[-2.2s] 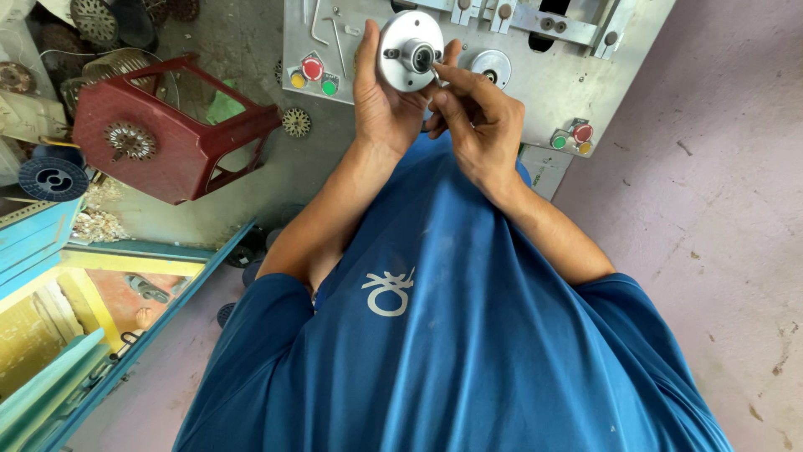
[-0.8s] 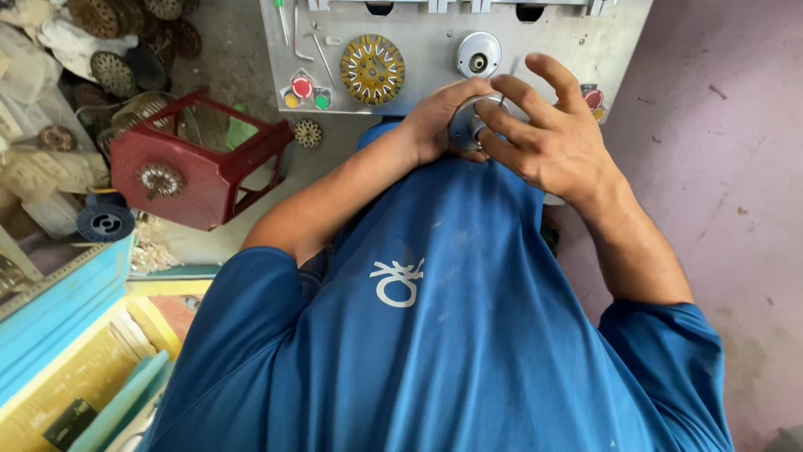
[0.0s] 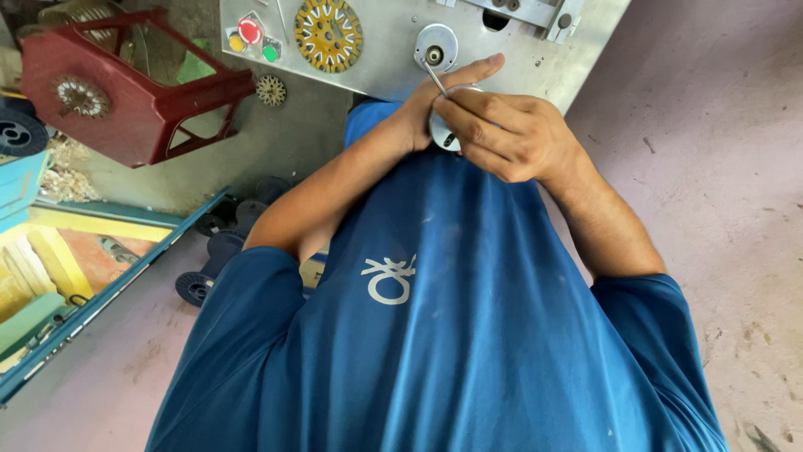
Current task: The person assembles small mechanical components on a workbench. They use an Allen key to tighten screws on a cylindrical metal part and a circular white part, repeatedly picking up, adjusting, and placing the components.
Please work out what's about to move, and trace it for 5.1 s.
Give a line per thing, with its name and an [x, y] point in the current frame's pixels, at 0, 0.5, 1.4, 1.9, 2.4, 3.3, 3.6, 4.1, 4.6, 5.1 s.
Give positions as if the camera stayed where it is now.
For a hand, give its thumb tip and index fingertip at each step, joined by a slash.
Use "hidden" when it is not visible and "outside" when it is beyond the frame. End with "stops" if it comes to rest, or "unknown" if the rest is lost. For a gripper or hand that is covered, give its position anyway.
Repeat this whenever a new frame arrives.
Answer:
round flanged metal hub: [453, 121] [448, 135] [465, 170] [450, 137] [453, 136] [516, 125] [512, 101] [496, 75] [502, 93] [514, 81]
Allen key: [437, 80] [418, 112] [357, 155] [376, 141] [413, 179] [648, 206] [593, 152] [567, 111] [554, 120] [546, 117]
left hand: [489, 50]/[483, 88] [496, 84]/[462, 132] [481, 187]/[456, 167] [477, 115]/[466, 140] [478, 102]/[466, 125] [526, 70]/[523, 110] [514, 39]/[519, 84] [489, 10]/[510, 68] [510, 22]/[512, 72] [527, 14]/[529, 67]
right hand: [458, 114]/[465, 123] [447, 143]/[447, 156] [394, 206]/[377, 185] [405, 188]/[394, 172] [442, 194]/[433, 173] [615, 175]/[607, 164] [568, 137]/[579, 119] [531, 84]/[548, 92] [518, 102]/[559, 83] [549, 104]/[542, 102]

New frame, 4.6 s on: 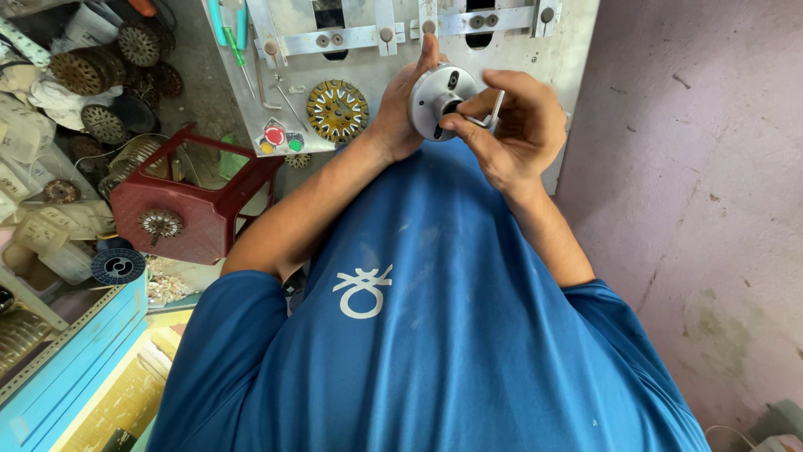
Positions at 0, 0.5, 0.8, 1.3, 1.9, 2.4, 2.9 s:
round flanged metal hub: [444, 103] [447, 89] [458, 83] [458, 82] [460, 89] [451, 89] [447, 95]
Allen key: [484, 121] [476, 120] [498, 112] [504, 92] [503, 101] [520, 90] [532, 106]
left hand: [420, 41]/[448, 79] [431, 29]/[461, 68] [443, 18]/[476, 65] [450, 14]/[476, 60] [455, 23]/[483, 65] [446, 28]/[480, 71] [438, 42]/[471, 82]
right hand: [443, 118]/[474, 86] [473, 109]/[468, 108] [482, 101]/[502, 82] [496, 94]/[481, 88] [509, 88]/[500, 84] [502, 96]/[509, 88] [519, 107]/[509, 103]

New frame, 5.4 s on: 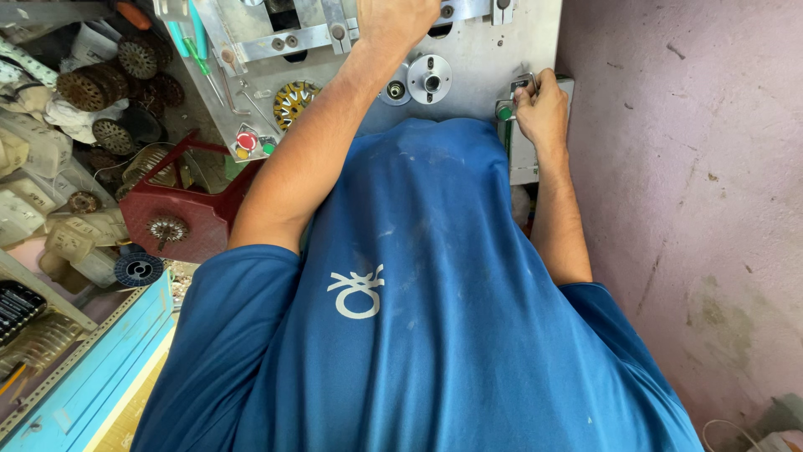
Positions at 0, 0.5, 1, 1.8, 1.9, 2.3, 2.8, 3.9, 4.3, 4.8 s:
Allen key: [526, 83] [525, 82] [520, 73] [471, 49] [465, 56] [435, 68] [386, 58] [323, 46] [336, 56] [336, 56]
long Allen key: [253, 109] [253, 109] [253, 109] [253, 109] [253, 109] [253, 109] [253, 109] [253, 109] [253, 109] [216, 61]
slotted cylindrical metal part: hidden hidden hidden [412, 57] [406, 56] [376, 61] [295, 83] [180, 177] [173, 192] [170, 171]
right hand: [521, 87]/[533, 93] [519, 86]/[531, 92] [513, 85]/[525, 84] [484, 57]/[473, 47] [478, 63]/[465, 51] [440, 79]/[426, 69] [366, 85]/[354, 74] [312, 72]/[307, 64] [225, 82]/[236, 74] [224, 83]/[231, 77]

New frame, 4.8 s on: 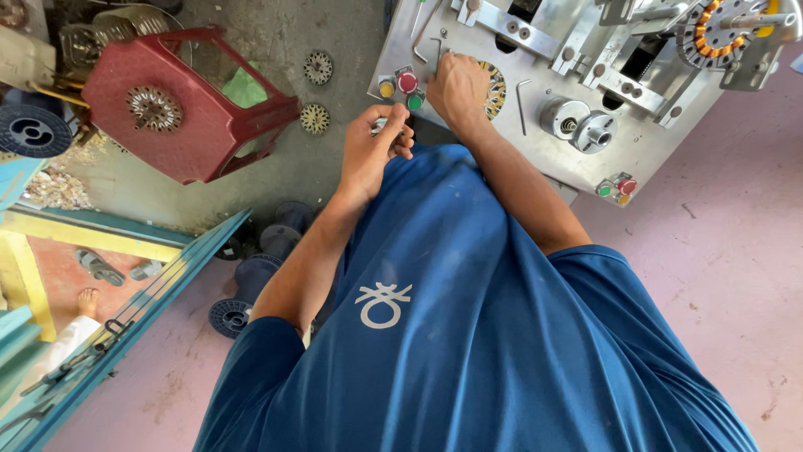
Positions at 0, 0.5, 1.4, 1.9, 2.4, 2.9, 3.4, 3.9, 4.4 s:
long Allen key: [438, 53] [451, 63] [665, 66] [642, 79] [622, 92] [604, 102] [613, 145] [621, 188] [628, 211]
slotted cylindrical metal part: [384, 127] [404, 136] [497, 86] [472, 40] [498, 21] [581, 85] [659, 156] [677, 199] [688, 230]
left hand: [397, 109]/[403, 120] [402, 116]/[415, 118] [516, 61]/[507, 74] outside/[486, 30] outside/[513, 11] [599, 41]/[580, 74] [688, 142]/[653, 129] [695, 220]/[661, 175] [717, 266]/[690, 207]
right hand: [436, 76]/[445, 75] [448, 78]/[457, 78] [679, 90]/[679, 51] unknown

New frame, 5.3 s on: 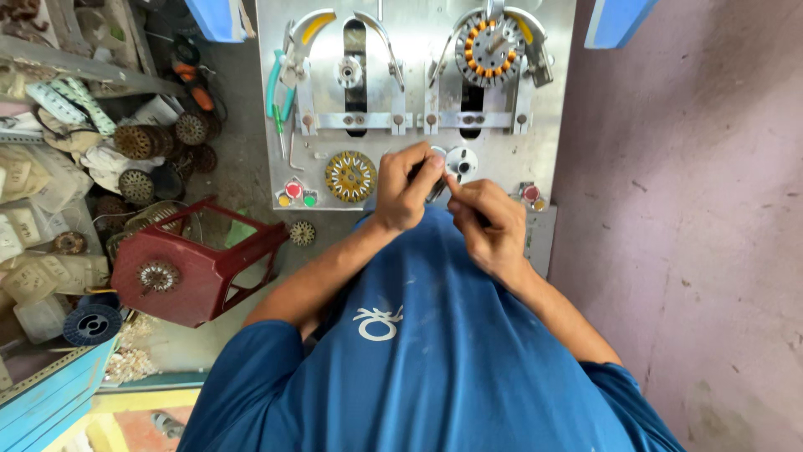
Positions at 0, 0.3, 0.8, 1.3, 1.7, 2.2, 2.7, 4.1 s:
long Allen key: hidden hidden hidden [501, 160] [485, 164] [492, 179] [489, 192] [493, 207]
slotted cylindrical metal part: [434, 185] [429, 187] [435, 186] [442, 162] [442, 162] [444, 175] [445, 180] [438, 185]
left hand: [437, 156]/[439, 175] [432, 160]/[438, 181] [448, 147]/[451, 179] [444, 110]/[453, 163] [447, 104]/[455, 161] [452, 116]/[459, 178] [455, 121]/[461, 184] [445, 135]/[456, 189]
right hand: [456, 200]/[449, 184] [455, 199]/[448, 190] [483, 185]/[465, 170] [484, 162]/[497, 158] [481, 162]/[490, 156] [477, 183]/[476, 175] [473, 185]/[485, 183] [458, 195]/[460, 185]

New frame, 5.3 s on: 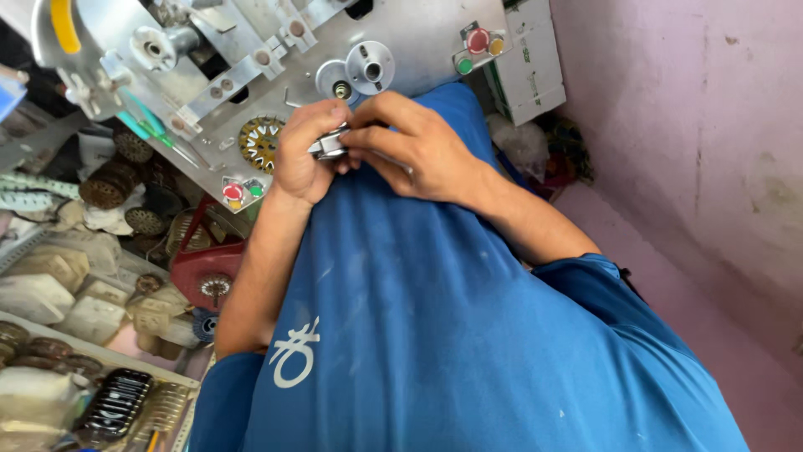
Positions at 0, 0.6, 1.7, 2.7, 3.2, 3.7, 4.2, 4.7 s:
long Allen key: [390, 159] [382, 183] [460, 44] hidden hidden hidden outside hidden
slotted cylindrical metal part: [330, 146] [318, 132] [316, 150] [329, 119] [330, 114] [333, 119] [353, 115] [351, 104]
left hand: [334, 110]/[347, 130] [325, 104]/[333, 126] [273, 95]/[338, 146] [284, 59]/[351, 117] [289, 53]/[353, 112] [291, 61]/[354, 119] [318, 54]/[374, 114] [316, 43]/[374, 104]
right hand: [361, 158]/[348, 140] [349, 155]/[349, 128] [431, 40]/[432, 22] unknown

